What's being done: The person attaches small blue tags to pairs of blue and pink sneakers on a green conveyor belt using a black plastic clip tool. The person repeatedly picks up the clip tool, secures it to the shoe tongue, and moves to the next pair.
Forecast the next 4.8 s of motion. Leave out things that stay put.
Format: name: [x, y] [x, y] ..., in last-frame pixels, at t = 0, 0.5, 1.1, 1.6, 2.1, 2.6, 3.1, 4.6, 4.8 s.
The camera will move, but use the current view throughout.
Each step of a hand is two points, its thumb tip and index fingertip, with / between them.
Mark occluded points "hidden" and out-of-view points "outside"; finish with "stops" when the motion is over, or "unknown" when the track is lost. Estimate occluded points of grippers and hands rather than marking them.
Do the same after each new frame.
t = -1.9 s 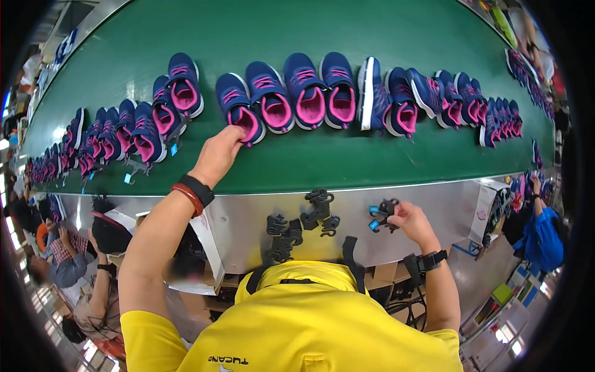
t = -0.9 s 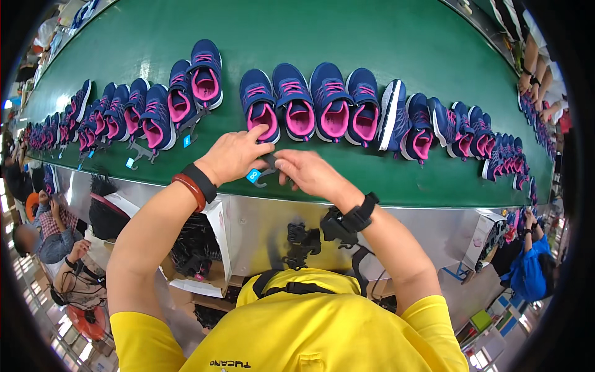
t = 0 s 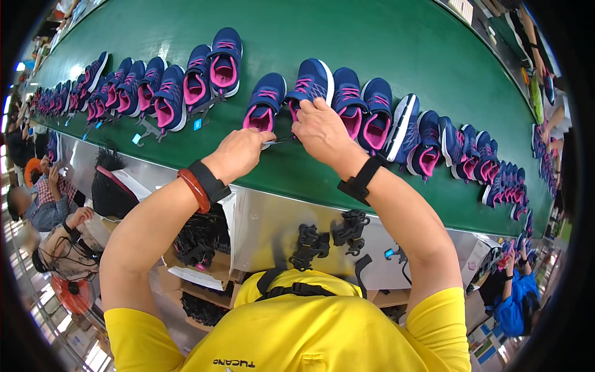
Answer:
navy and pink sneaker: [265, 104] [282, 91] [271, 89] stops
navy and pink sneaker: [348, 100] [348, 100] [337, 103] [330, 104] [341, 99] [328, 107] [323, 107] stops
navy and pink sneaker: [376, 113] [376, 113] [376, 113] [376, 113] [376, 113] [366, 109] [366, 104] [356, 113] [356, 113]
black plastic hanger clip with blue tag: [397, 253] [397, 253] [404, 246] [366, 173] [346, 168] [338, 151] [339, 149] [328, 164] [328, 164]
bundle of black hanger clips with blue tags: [350, 231] [350, 231] [350, 231] [350, 231] [350, 231] [350, 231] [350, 231] [448, 264] [451, 243]
left hand: [255, 149]/[272, 137] [255, 134]/[280, 123] [318, 143]/[325, 138] [319, 146]/[323, 142] [327, 150]/[349, 139] [303, 151]/[329, 134] [299, 154]/[323, 140] [400, 263]/[420, 237] [416, 249]/[408, 237]
right hand: [303, 134]/[304, 131] [396, 185]/[400, 182] [402, 253]/[410, 246] [353, 181]/[349, 174] [342, 165]/[332, 166] [362, 147]/[360, 142] [356, 147]/[359, 140] [426, 238]/[407, 240] [429, 243]/[427, 232]

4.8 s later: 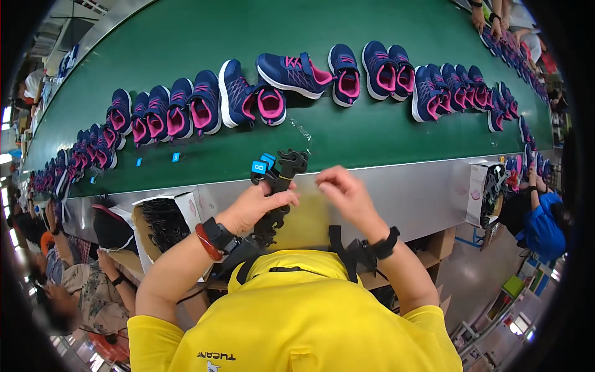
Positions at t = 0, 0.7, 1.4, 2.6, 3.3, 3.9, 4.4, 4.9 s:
navy and pink sneaker: [235, 93] [235, 93] [235, 93] [235, 93] [229, 95] [230, 101] [229, 99] [226, 105]
navy and pink sneaker: [271, 102] [271, 102] [271, 102] [271, 102] [271, 102] [271, 102] [271, 102] [266, 90]
navy and pink sneaker: [295, 74] [295, 74] [295, 74] [295, 74] [289, 73] [312, 65] stops
bundle of black hanger clips with blue tags: [280, 171] [283, 190] [365, 213] [362, 193] [413, 190] stops
black plastic hanger clip with blue tag: hidden hidden hidden hidden [304, 107] [256, 148] [244, 158] [242, 140]
left hand: [293, 196]/[293, 187] [290, 205]/[291, 196] [343, 215]/[337, 197] [286, 185]/[286, 170] [229, 132]/[233, 124] [234, 134]/[236, 131] [234, 140]/[239, 127] [224, 153]/[239, 140]
right hand: [320, 187]/[314, 175] [305, 202]/[309, 185] [419, 248]/[420, 247] [370, 196]/[374, 187] [309, 108]/[315, 102] [264, 142]/[262, 147] [247, 151]/[244, 161] [278, 128]/[273, 121]

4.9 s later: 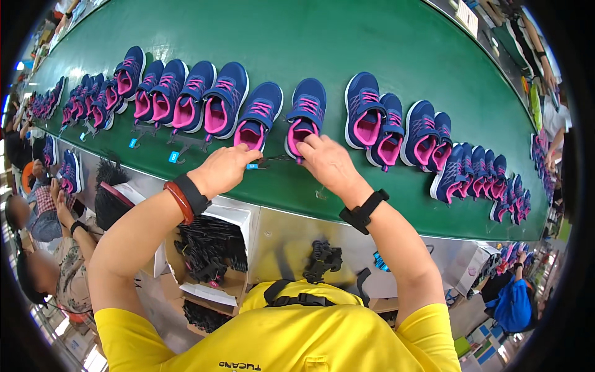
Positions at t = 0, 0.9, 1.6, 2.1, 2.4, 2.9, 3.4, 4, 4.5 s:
navy and pink sneaker: [306, 116] [315, 108] [299, 103] stops
navy and pink sneaker: [363, 110] [363, 110] [363, 110] [363, 110] [348, 116] [343, 121] stops
black plastic hanger clip with blue tag: hidden hidden hidden [410, 254] [398, 225] [354, 179] [358, 174] [338, 186] [354, 177]
left hand: [240, 166]/[259, 158] [247, 168]/[268, 157] [322, 147]/[340, 132] [331, 139]/[342, 129] [329, 156]/[334, 152] [335, 161]/[336, 158] [338, 159]/[338, 155] stops
right hand: [304, 161]/[301, 152] [303, 148]/[304, 143] [416, 250]/[418, 243] [411, 258]/[415, 252] [404, 230]/[403, 225] [359, 189]/[356, 173] [360, 188]/[361, 170] [348, 193]/[346, 176] [357, 190]/[358, 171]

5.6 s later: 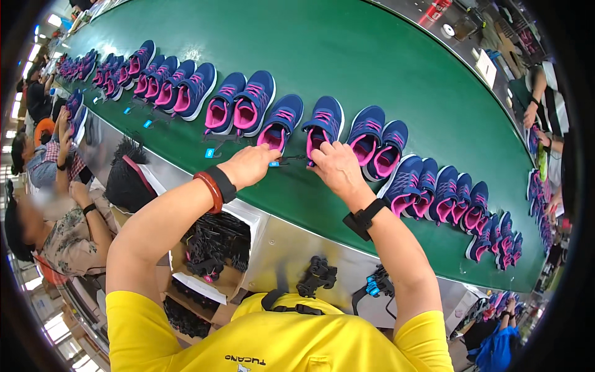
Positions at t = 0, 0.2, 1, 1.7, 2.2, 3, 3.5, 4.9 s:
navy and pink sneaker: [364, 137] [364, 137] [357, 133] [341, 146] [339, 140] [337, 145] [331, 142] [332, 134]
navy and pink sneaker: [388, 150] [388, 150] [388, 150] [388, 150] [388, 150] [381, 149] [377, 146] [365, 147]
black plastic hanger clip with blue tag: [288, 160] [287, 161] [279, 177] stops
black plastic hanger clip with blue tag: hidden hidden hidden [395, 258] [349, 200] [349, 188] [344, 181] [325, 188]
left hand: [263, 164]/[275, 158] [262, 165]/[275, 158] [336, 160]/[344, 152] [330, 185]/[335, 181] [332, 183]/[337, 178] [322, 183]/[342, 172] [312, 181]/[328, 171] [361, 204]/[369, 197]
right hand: [312, 168]/[318, 159] [308, 166]/[313, 159] [391, 279]/[401, 267] [392, 249]/[389, 249] [342, 206]/[342, 202] [369, 175]/[370, 162] [357, 180]/[364, 170] [408, 299]/[417, 287]

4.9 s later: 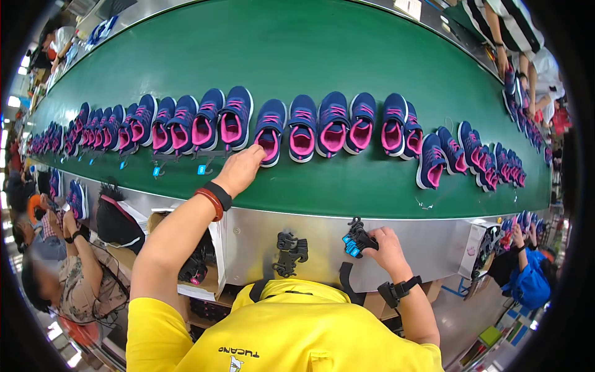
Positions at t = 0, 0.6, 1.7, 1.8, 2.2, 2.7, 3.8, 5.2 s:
navy and pink sneaker: [270, 132] [267, 132] [258, 131] [255, 133] [254, 134] [249, 127] [244, 129] [244, 129]
navy and pink sneaker: [302, 127] [302, 127] [302, 127] [285, 121] [285, 121] [279, 131] stops
navy and pink sneaker: [333, 124] [333, 124] [333, 124] [333, 124] [333, 124] [333, 124] [314, 131] [303, 132]
navy and pink sneaker: [360, 123] [360, 123] [360, 123] [360, 123] [360, 123] [360, 123] [360, 123] [342, 118]
black plastic hanger clip with blue tag: [368, 241] [330, 208] [263, 176] [263, 170] [264, 164] [255, 175] stops
black plastic hanger clip with blue tag: hidden hidden hidden hidden hidden hidden [357, 201] [324, 162]
left hand: [259, 165]/[264, 156] [267, 170]/[271, 167] [250, 179]/[267, 164] [246, 178]/[262, 165] [246, 172]/[259, 165] [243, 172]/[263, 157] [312, 173]/[315, 167] [306, 168]/[316, 160]
right hand: [368, 249]/[374, 234] [340, 205]/[338, 202] [281, 163]/[279, 159] [292, 154]/[287, 145] [288, 163]/[289, 155] [313, 167]/[309, 154] [363, 206]/[362, 205] [341, 158]/[346, 147]

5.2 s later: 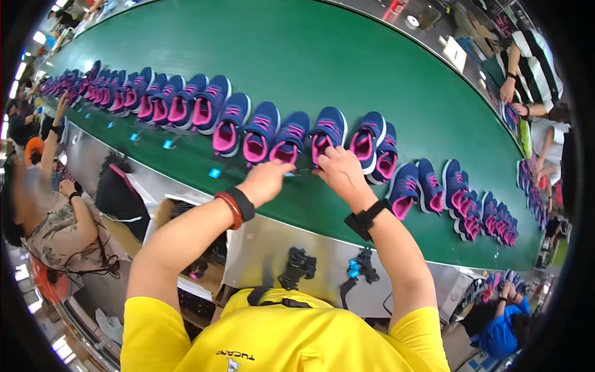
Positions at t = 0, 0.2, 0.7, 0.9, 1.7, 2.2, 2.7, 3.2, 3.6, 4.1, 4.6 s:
navy and pink sneaker: [290, 139] [290, 139] [287, 131] [287, 132] [276, 133] stops
navy and pink sneaker: [327, 135] [332, 138] [319, 138] [314, 141] stops
navy and pink sneaker: [367, 141] [367, 141] [367, 141] [367, 141] [356, 157] [348, 158] [351, 158] [349, 156] [349, 156] [349, 154] [356, 159]
navy and pink sneaker: [385, 153] [385, 153] [385, 153] [385, 153] [385, 153] [385, 153] [385, 153] [385, 153] [378, 153] [378, 153] [381, 169]
black plastic hanger clip with blue tag: [300, 172] [302, 172] [297, 181] [293, 186] stops
black plastic hanger clip with blue tag: hidden hidden hidden hidden [376, 270] [338, 208] [331, 211] [349, 199] [347, 186] [342, 183] [342, 202]
left hand: [282, 174]/[295, 169] [279, 176]/[291, 170] [269, 180]/[298, 165] [283, 172]/[304, 160] [331, 183]/[338, 175] [331, 192]/[335, 188] [334, 191]/[336, 188] [333, 199]/[345, 191] [328, 188]/[341, 182] [330, 186]/[341, 181] [317, 192]/[341, 180]
right hand: [318, 173]/[325, 164] [321, 177]/[326, 169] [322, 173]/[318, 159] [350, 211]/[352, 204] [380, 273]/[385, 271] [346, 218]/[342, 209] [336, 219]/[330, 213] [371, 194]/[371, 182] [368, 187]/[372, 179] [363, 182]/[365, 180] [392, 205]/[393, 201]

